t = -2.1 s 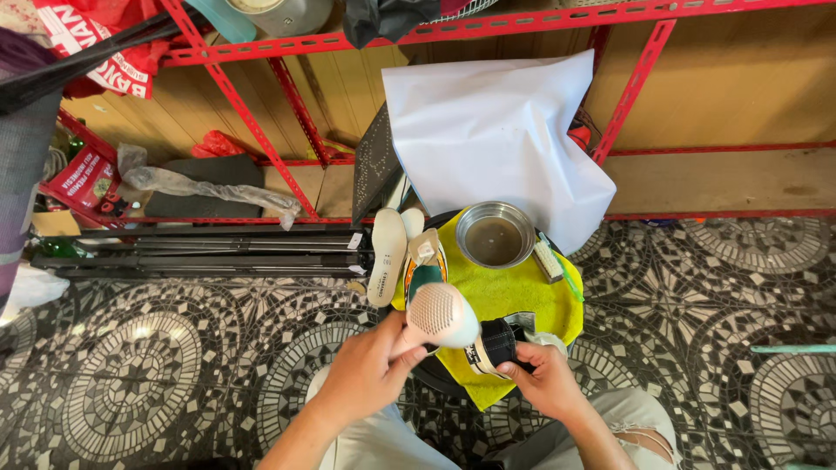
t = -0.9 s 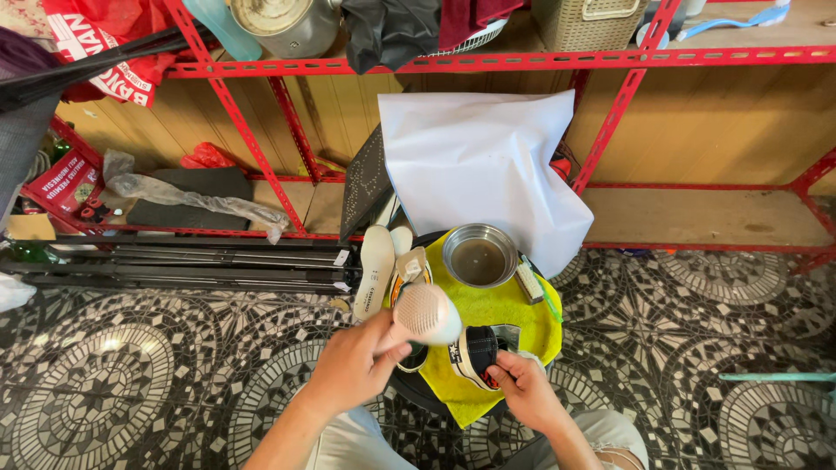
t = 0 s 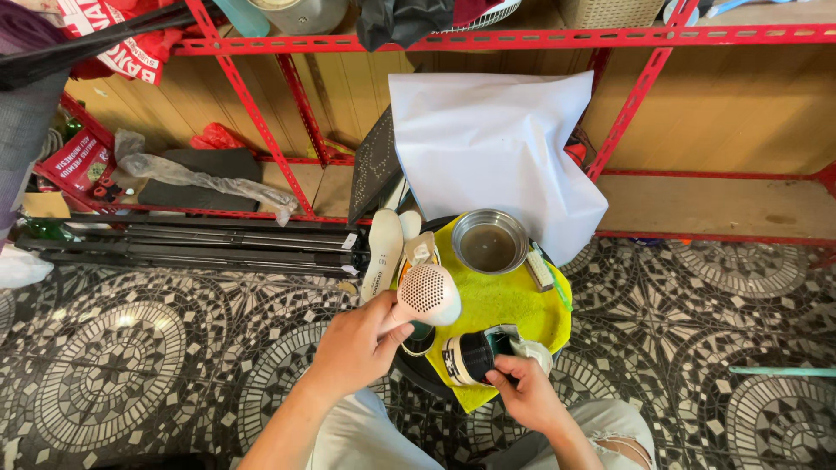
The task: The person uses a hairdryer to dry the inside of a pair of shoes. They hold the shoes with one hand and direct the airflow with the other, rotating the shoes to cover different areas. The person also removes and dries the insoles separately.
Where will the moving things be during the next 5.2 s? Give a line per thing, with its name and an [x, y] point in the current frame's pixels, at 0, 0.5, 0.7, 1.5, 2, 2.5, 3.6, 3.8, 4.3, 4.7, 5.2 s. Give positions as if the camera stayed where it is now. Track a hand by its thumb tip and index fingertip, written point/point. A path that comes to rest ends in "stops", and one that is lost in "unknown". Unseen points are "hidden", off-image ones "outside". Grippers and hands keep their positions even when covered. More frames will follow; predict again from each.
pink and white hairdryer: [426, 296] [440, 336] [458, 354] [457, 349] [417, 340] [397, 357] [411, 365] [414, 371] [423, 379] [430, 386] [433, 385]
black flame-print sneaker: [481, 356] [498, 388] [503, 391] [498, 393] [514, 398] [537, 352] [507, 371] [507, 373] [503, 367] [503, 368] [511, 383]
left hand: [407, 328]/[403, 303] [414, 365]/[419, 342] [431, 380]/[432, 361] [434, 375]/[430, 352] [406, 366]/[404, 340] [385, 387]/[389, 362] [397, 391]/[403, 369] [401, 399]/[407, 379] [411, 407]/[416, 382] [415, 412]/[419, 384] [418, 411]/[423, 381]
right hand: [487, 371]/[501, 388] [504, 423]/[502, 439] [511, 436]/[493, 440] [496, 433]/[495, 450] [530, 442]/[520, 431] [613, 373]/[579, 370] [558, 394]/[562, 409] [534, 417]/[550, 420] [500, 399]/[518, 406] [514, 406]/[519, 402] [573, 365]/[520, 405]

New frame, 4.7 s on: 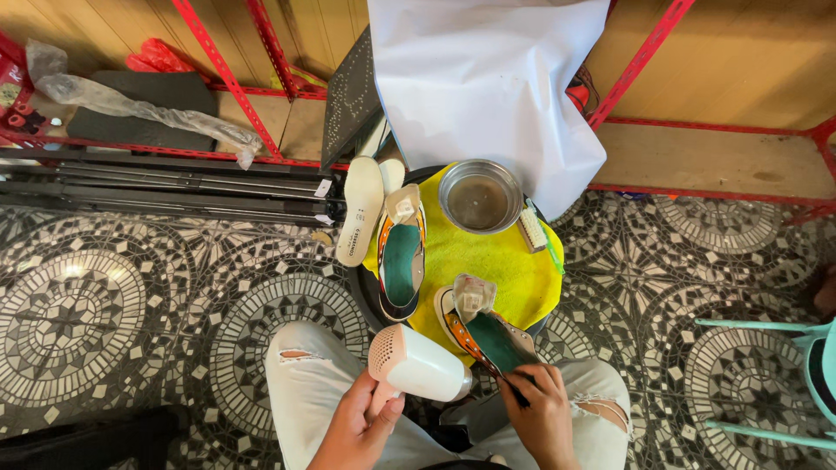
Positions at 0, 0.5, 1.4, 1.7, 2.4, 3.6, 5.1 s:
pink and white hairdryer: [414, 366] [418, 366] [436, 371] [451, 388] [471, 404] [484, 415] [449, 381]
black flame-print sneaker: [491, 339] [497, 350] [527, 345] [545, 362] [561, 368] [550, 378] [481, 364]
left hand: [398, 396]/[401, 362] [402, 397]/[406, 360] [421, 406]/[411, 385] [435, 424]/[425, 392] [453, 442]/[447, 401] [458, 450]/[464, 411] [432, 418]/[420, 406]
right hand: [501, 380]/[506, 376] [563, 334]/[504, 372] [555, 397]/[522, 399] [559, 421]/[529, 386] [558, 424]/[539, 387] [552, 433]/[543, 395] [520, 405]/[501, 437]

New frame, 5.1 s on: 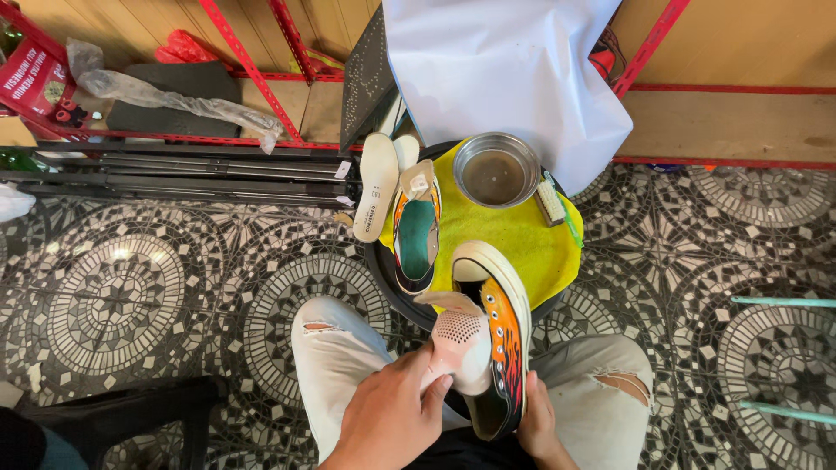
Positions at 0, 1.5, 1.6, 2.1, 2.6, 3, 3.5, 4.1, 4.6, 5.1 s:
pink and white hairdryer: [460, 346] [472, 322] [456, 302] [458, 303] [458, 304] [462, 323] [471, 387] [464, 404] [451, 343] [464, 331]
black flame-print sneaker: [496, 334] [499, 354] [490, 346] [485, 341] [499, 332] [522, 332] [541, 343] [552, 334] [544, 315] [544, 313]
left hand: [443, 380]/[432, 369] [451, 357]/[445, 331] [440, 339]/[436, 307] [438, 344]/[433, 296] [443, 342]/[438, 322] [447, 363]/[437, 339] [453, 433]/[457, 395] [440, 453]/[448, 423] [431, 386]/[432, 369] [461, 353]/[465, 321]
right hand: [535, 374]/[515, 405] [520, 359]/[474, 386] [523, 361]/[470, 390] [523, 363]/[467, 384] [535, 362]/[480, 371] [556, 376]/[520, 347] [569, 397]/[535, 366] [579, 389]/[545, 363] [550, 368]/[543, 364] [568, 360]/[543, 363]

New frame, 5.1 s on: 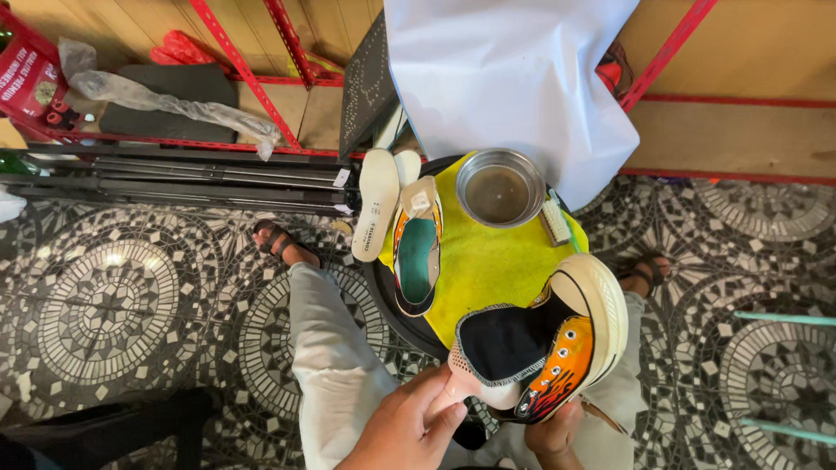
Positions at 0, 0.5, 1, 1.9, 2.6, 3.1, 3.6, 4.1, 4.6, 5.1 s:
pink and white hairdryer: [464, 380] [477, 392] [478, 396] [481, 394] [485, 389] [474, 405] [480, 396] [467, 336] [473, 321] [482, 339]
black flame-print sneaker: [546, 342] [553, 343] [554, 346] [539, 343] [537, 331] [529, 334] [524, 338] [534, 319] [510, 338] [511, 347]
left hand: [461, 405]/[465, 368] [475, 412]/[476, 373] [473, 416]/[482, 373] [473, 417]/[470, 371] [470, 413]/[468, 365] [460, 416]/[467, 385] [462, 410]/[469, 376] [449, 379]/[445, 346] [450, 359]/[453, 315] [456, 381]/[458, 332]
right hand: [572, 393]/[546, 395] [570, 389]/[544, 386] [571, 392]/[545, 379] [564, 406]/[535, 367] [565, 398]/[534, 365] [556, 389]/[538, 373] [558, 392]/[534, 358] [552, 358]/[540, 343] [530, 371]/[527, 355] [526, 376]/[526, 363]

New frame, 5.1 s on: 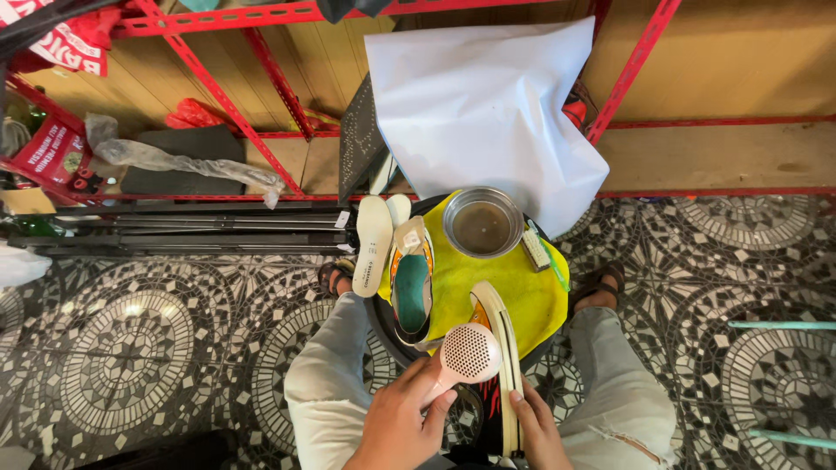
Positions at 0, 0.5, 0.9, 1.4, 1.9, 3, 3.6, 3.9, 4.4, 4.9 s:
pink and white hairdryer: [469, 355] [453, 351] [466, 388] [467, 384] [469, 387] [465, 383] [463, 375] [458, 371] [456, 372] [473, 394]
black flame-print sneaker: [502, 363] [491, 376] [505, 359] [503, 349] [505, 338] [526, 347] [509, 352] [509, 349] [504, 350] [497, 345]
left hand: [447, 394]/[447, 350] [431, 389]/[433, 344] [438, 424]/[446, 383] [438, 418]/[449, 374] [438, 422]/[451, 375] [438, 415]/[449, 376] [437, 406]/[444, 364] [435, 407]/[445, 368] [433, 406]/[440, 369] [443, 425]/[455, 372]
right hand: [515, 389]/[517, 377] [516, 397]/[517, 383] [522, 388]/[516, 376] [517, 377]/[509, 366] [518, 369]/[508, 357] [544, 363]/[518, 352] [531, 349]/[502, 341] [532, 349]/[508, 342] [523, 350]/[496, 352] [518, 345]/[488, 349]

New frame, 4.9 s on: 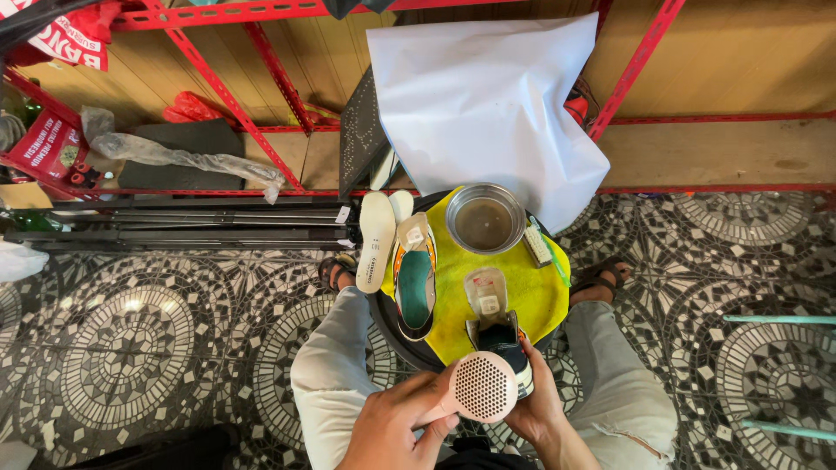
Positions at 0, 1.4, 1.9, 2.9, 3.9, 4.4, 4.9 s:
pink and white hairdryer: [479, 388] [461, 374] [472, 382] [449, 354] [441, 346] [439, 343] [463, 390]
black flame-print sneaker: [499, 339] [500, 347] [502, 343] [495, 353] [491, 359] [489, 363] [491, 349]
left hand: [450, 418]/[461, 367] [441, 407]/[444, 367] [454, 417]/[456, 387] [433, 392]/[435, 367] [421, 382]/[425, 358] [418, 375]/[422, 341] [438, 417]/[445, 393]
right hand: [520, 339]/[490, 343] [522, 340]/[490, 342] [526, 353]/[490, 343] [525, 354]/[485, 353] [517, 361]/[506, 361] [513, 373]/[496, 367] [518, 368]/[503, 359]

